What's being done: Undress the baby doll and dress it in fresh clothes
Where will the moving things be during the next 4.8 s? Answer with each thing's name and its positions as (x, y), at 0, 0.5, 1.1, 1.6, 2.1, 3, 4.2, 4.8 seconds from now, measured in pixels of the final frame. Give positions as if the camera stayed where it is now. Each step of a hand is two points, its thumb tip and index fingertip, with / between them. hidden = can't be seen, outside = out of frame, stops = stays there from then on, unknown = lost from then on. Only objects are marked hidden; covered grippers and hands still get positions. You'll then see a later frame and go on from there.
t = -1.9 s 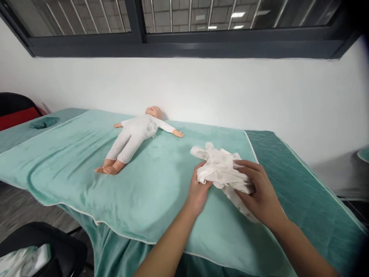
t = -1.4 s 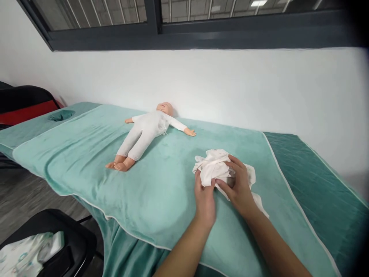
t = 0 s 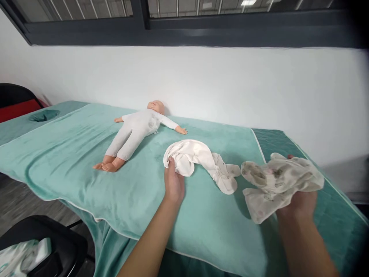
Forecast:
white printed long-sleeved baby shirt: (199, 155) (200, 156) (201, 155) (198, 157) (192, 146) (221, 153) (203, 177) (202, 176)
crumpled white printed baby pants: (280, 183) (257, 193) (299, 189) (309, 200) stops
left hand: (171, 157)/(174, 149) (173, 157)/(176, 150) (176, 157)/(178, 150) (175, 154)/(179, 148) (149, 129)/(148, 122) (191, 137)/(202, 127) (190, 159)/(192, 154) (191, 156)/(188, 152)
right hand: (298, 167)/(285, 159) (253, 206)/(257, 184) (288, 194)/(305, 178) (211, 164)/(212, 140) (231, 121)/(225, 118) unknown

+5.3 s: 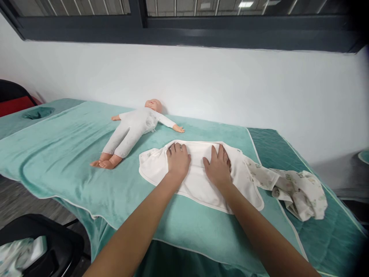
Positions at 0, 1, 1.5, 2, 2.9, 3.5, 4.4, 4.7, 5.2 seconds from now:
white printed long-sleeved baby shirt: (198, 172) (200, 160) (199, 153) (200, 153) (198, 153) (198, 154) stops
left hand: (188, 154)/(184, 146) (192, 143)/(187, 133) (192, 139)/(188, 131) (195, 140)/(192, 136) (190, 155)/(188, 157) (185, 162)/(182, 168) (171, 159)/(171, 162) (152, 147)/(148, 144) (143, 143)/(147, 135)
right hand: (207, 158)/(214, 147) (206, 149)/(213, 137) (205, 141)/(211, 135) (205, 142)/(211, 134) (202, 148)/(207, 141) (198, 168)/(202, 175) (203, 168)/(209, 178) (206, 172)/(211, 181) (205, 172)/(209, 180)

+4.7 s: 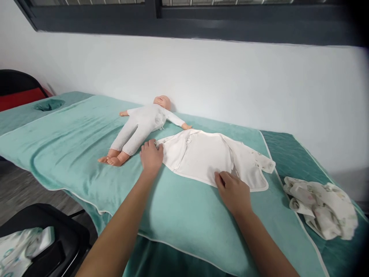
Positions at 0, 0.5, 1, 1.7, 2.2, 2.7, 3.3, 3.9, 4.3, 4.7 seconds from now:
white printed long-sleeved baby shirt: (209, 157) (207, 157) (205, 158) (205, 157) (205, 156) (206, 158) (206, 158) (205, 157) (196, 160) (196, 160)
left hand: (160, 145)/(156, 141) (151, 140)/(155, 133) (157, 143)/(156, 140) (153, 143)/(155, 137) (171, 152)/(173, 151) (170, 152)/(172, 150) (169, 151)/(170, 149) (167, 155)/(170, 152) (120, 131)/(121, 128) (133, 118)/(142, 130)
right hand: (217, 175)/(222, 185) (216, 175)/(220, 184) (199, 151)/(198, 144) (185, 144)/(190, 135) (227, 167)/(223, 155) (270, 156)/(270, 150) (233, 163)/(233, 152) (224, 189)/(226, 170) (169, 122)/(174, 113) (154, 102)/(160, 105)

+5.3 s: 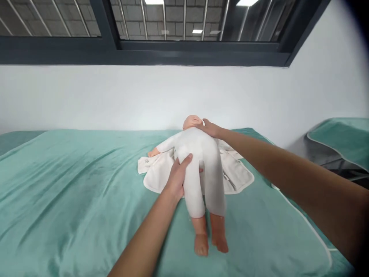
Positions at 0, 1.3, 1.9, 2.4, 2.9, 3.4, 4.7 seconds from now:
baby doll with white cloth body: (198, 149) (214, 163) (215, 159) (215, 158) (220, 157) stops
white printed long-sleeved baby shirt: (228, 168) (187, 175) (185, 175) (185, 175) (184, 172) (181, 168) (194, 158)
left hand: (189, 155)/(190, 153) (162, 157)/(164, 158) (159, 155)/(160, 157) (165, 156)/(163, 155) (168, 158)/(166, 159) (184, 141)/(183, 144) (213, 178)/(213, 180)
right hand: (193, 124)/(200, 122) (170, 155)/(173, 152) (174, 157)/(178, 153) (173, 152)/(175, 148) (222, 144)/(221, 148) (215, 145)/(215, 146) (212, 149)/(210, 148)

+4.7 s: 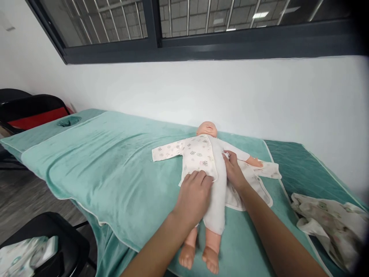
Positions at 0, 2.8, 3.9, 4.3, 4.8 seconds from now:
white printed long-sleeved baby shirt: (200, 157) (216, 162) (207, 160) (201, 160) (204, 161)
left hand: (209, 182)/(211, 183) (225, 152)/(225, 148) (199, 135)/(203, 129) (178, 172)/(182, 166) (182, 187)/(185, 183)
right hand: (224, 154)/(224, 152) (234, 163)/(229, 148) (229, 162)/(224, 160) (214, 175)/(212, 162) (227, 189)/(230, 181)

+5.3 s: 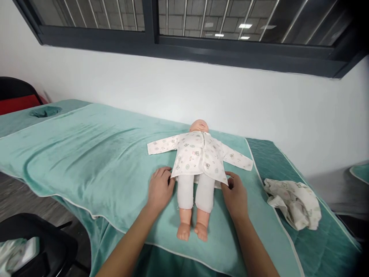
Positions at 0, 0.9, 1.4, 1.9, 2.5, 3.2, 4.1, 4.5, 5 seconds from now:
baby doll with white cloth body: (198, 162) (198, 158) (199, 155) (197, 154) (197, 155) (202, 153) stops
white printed long-sleeved baby shirt: (199, 155) (199, 151) (200, 148) (198, 150) (197, 150) (201, 149) (202, 146) (202, 149) (200, 150)
crumpled white printed baby pants: (294, 202) (294, 202) (294, 202) (294, 202) (294, 202) (294, 202) (294, 202) (294, 202) (302, 199)
left hand: (171, 176)/(174, 178) (187, 144)/(188, 141) (185, 142)/(185, 142) (183, 142)/(181, 147) (183, 143)/(182, 146) (178, 169)/(183, 160) (172, 148)/(174, 153) (163, 151)/(162, 154) (177, 159)/(177, 157)

